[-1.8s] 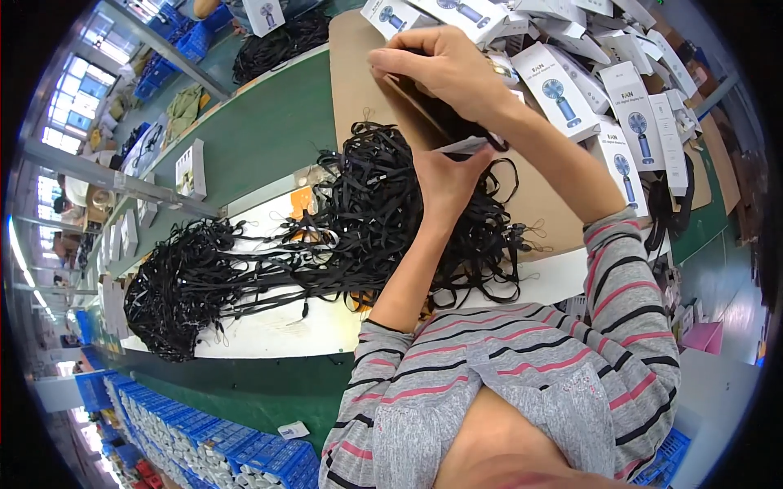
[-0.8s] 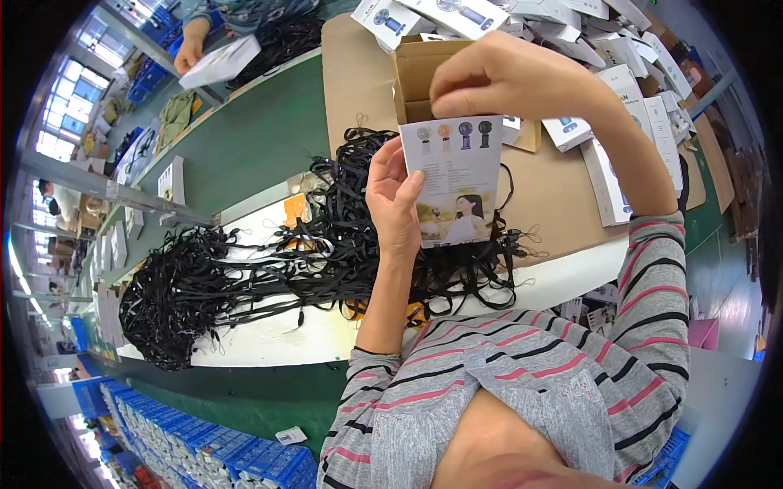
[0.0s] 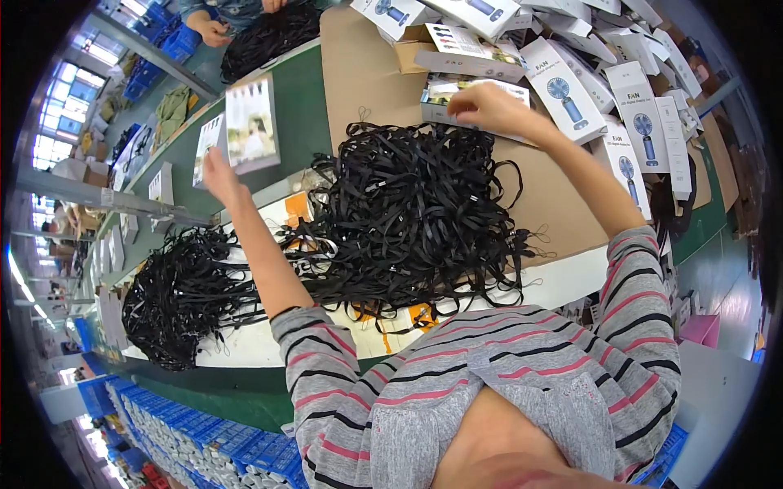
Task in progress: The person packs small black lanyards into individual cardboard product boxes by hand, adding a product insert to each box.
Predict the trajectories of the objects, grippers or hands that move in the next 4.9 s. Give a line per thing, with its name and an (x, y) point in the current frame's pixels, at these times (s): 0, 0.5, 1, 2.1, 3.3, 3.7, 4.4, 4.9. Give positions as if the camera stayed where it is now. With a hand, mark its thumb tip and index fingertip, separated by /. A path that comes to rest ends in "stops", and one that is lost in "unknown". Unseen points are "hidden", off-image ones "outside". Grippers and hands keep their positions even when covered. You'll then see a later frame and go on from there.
white fan product box: (253, 122) (174, 175) stops
black lanyard: hidden (443, 87) (409, 88) (553, 163) (547, 159) (562, 134) hidden hidden
white fan product box: (465, 103) (465, 103) (465, 103) (475, 100) (470, 183) (469, 187) (479, 214) (424, 179)
left hand: (219, 143)/(224, 141) (452, 131)/(456, 100) (342, 43)/(371, 83) (451, 148)/(453, 144) (462, 166)/(440, 103) (464, 195)/(434, 106) (468, 216)/(444, 144) (424, 226)/(403, 181)
right hand: (460, 120)/(455, 111) (449, 48)/(428, 58) (446, 99)/(419, 99) (529, 127)/(534, 119) (543, 163)/(544, 153) (548, 136)/(549, 126) (480, 162)/(476, 158) (458, 93)/(452, 93)

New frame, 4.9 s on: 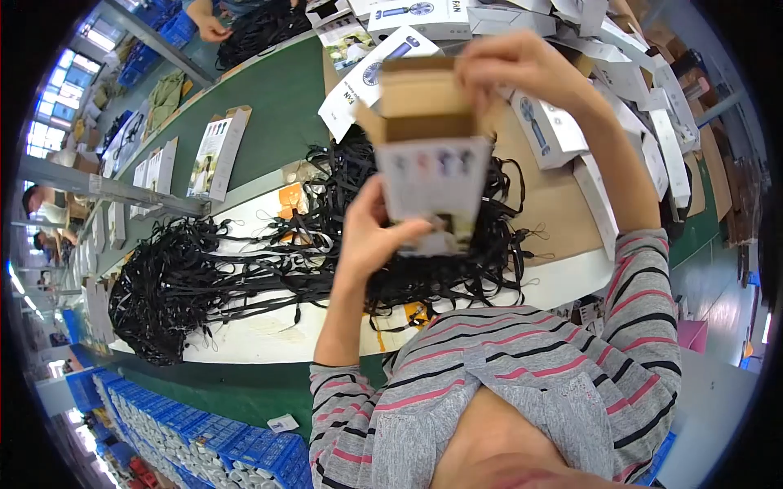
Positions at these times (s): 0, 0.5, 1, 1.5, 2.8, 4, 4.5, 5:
white fan product box: (431, 177) (235, 111) (233, 118) stops
white fan product box: (371, 76) (358, 88) (353, 120) (416, 140) (358, 174) (416, 204) (231, 249) (295, 186)
black lanyard: hidden hidden hidden hidden hidden (561, 108) (387, 125) (448, 83)
left hand: (424, 225)/(402, 178) (215, 120)/(221, 119) (341, 138)/(321, 101) (436, 178)/(376, 138) (352, 196)/(294, 132) (359, 154)/(412, 121) (158, 161)/(196, 131) (238, 186)/(286, 139)
right hand: (470, 89)/(462, 88) (389, 100)/(341, 69) (392, 129)/(364, 94) (439, 126)/(455, 99) (428, 155)/(433, 165) outside/(555, 31) (446, 19)/(431, 59) (474, 86)/(470, 101)

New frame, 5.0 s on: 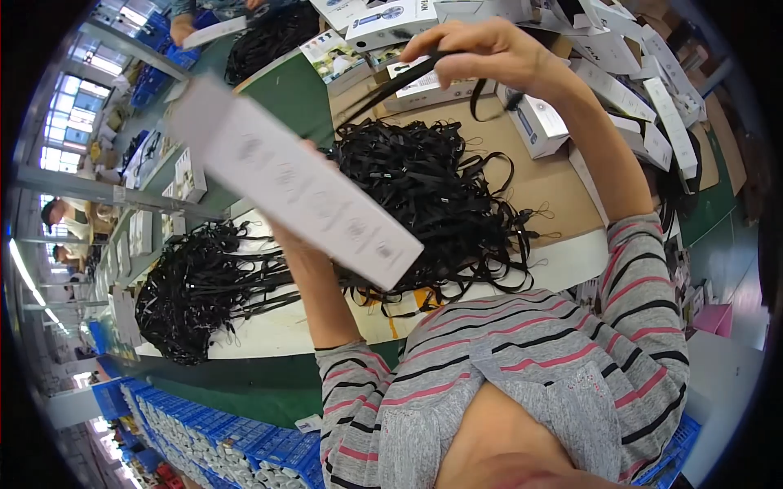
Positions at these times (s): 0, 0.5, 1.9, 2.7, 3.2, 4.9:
white fan product box: (300, 183) (424, 184) (452, 196) (458, 201) (459, 210) (238, 134)
black lanyard: (416, 73) (494, 74) (488, 58) hidden hidden hidden
left hand: (247, 185)/(286, 141) (406, 179)/(399, 163) (462, 196)/(434, 168) (465, 203)/(434, 172) (469, 235)/(435, 194) (388, 53)/(421, 76)
right hand: (438, 71)/(441, 86) (466, 0)/(481, 22) outside (442, 113)/(441, 106) (452, 126)/(461, 136) unknown

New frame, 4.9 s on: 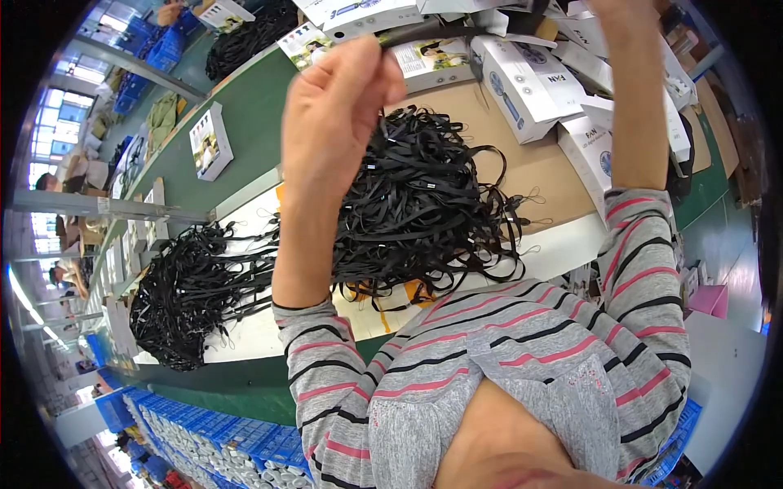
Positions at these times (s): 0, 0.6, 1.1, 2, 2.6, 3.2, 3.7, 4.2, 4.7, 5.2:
black lanyard: hidden (538, 60) (526, 75) (547, 94) (528, 84) hidden hidden (375, 70) (368, 40) (382, 26)
white fan product box: (526, 86) (526, 86) (526, 86) (518, 84) (450, 139) (447, 178) (353, 160) (350, 147) (359, 147) (369, 164)
left hand: (358, 42)/(395, 65) (435, 63)/(452, 80) (492, 84)/(488, 69) (502, 85)/(474, 84) (422, 198)/(398, 140) (416, 238)/(400, 174) (363, 208)/(349, 158) (336, 202)/(316, 157) (348, 204)/(326, 160) (355, 222)/(334, 169)

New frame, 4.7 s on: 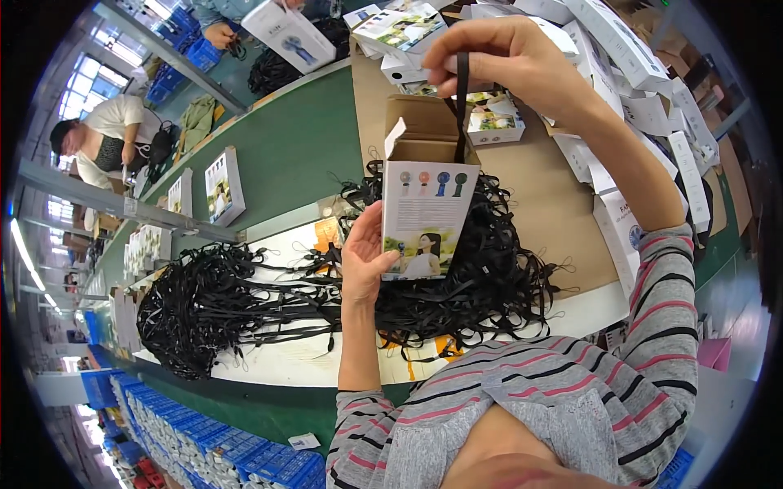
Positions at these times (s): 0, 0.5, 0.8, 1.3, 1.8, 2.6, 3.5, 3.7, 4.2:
black lanyard: (461, 104) (487, 99) (458, 159) hidden hidden hidden hidden hidden hidden
white fan product box: (426, 205) (439, 227) (445, 233) (428, 208) (267, 159) (257, 184) stops
black lanyard: hidden hidden hidden hidden hidden (576, 205) (615, 187) (588, 214) (598, 217)
left hand: (400, 255)/(380, 204) (406, 275)/(388, 216) (417, 275)/(398, 219) (406, 257)/(383, 206) (229, 179)/(230, 178) (567, 202)/(554, 139) (621, 175)/(617, 177) (602, 230)/(604, 222) (558, 229)/(557, 227)
right hand: (459, 57)/(438, 64) (477, 61)/(460, 64) (490, 147)/(470, 142) (455, 141)/(447, 133) (461, 196)/(460, 182) (575, 177)/(575, 153) unknown

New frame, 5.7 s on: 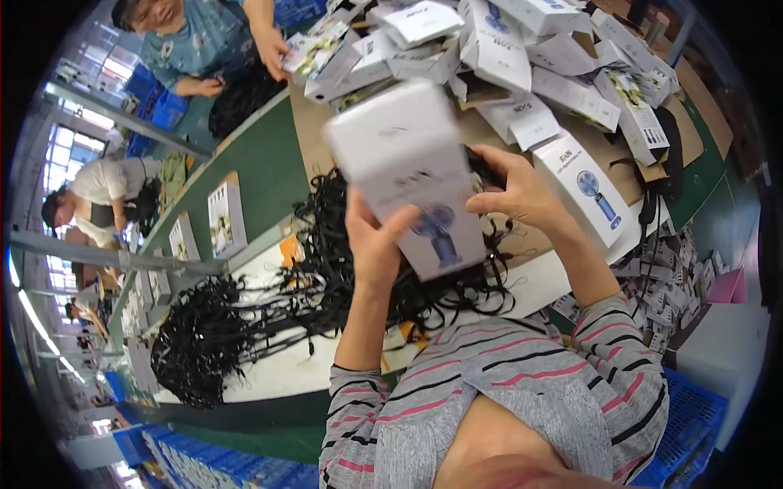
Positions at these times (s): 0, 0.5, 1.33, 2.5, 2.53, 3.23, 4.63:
black lanyard: (483, 169) (467, 163) (439, 153) (404, 176) (404, 176) (290, 205) hidden
white fan product box: (414, 186) (364, 205) (356, 254) (339, 244) (340, 243) (344, 239) (235, 194)
left hand: (418, 210)/(382, 170) (397, 223)/(390, 213) (381, 263)/(327, 198) (332, 281)/(279, 199) (331, 280)/(279, 199) (330, 258)/(281, 191) (224, 225)/(232, 220)
right hand: (464, 208)/(458, 159) (459, 191)/(457, 176) (415, 183)/(427, 163) (393, 182)/(405, 197) (394, 183)/(405, 197) (234, 153)/(270, 175) (412, 158)/(410, 156)

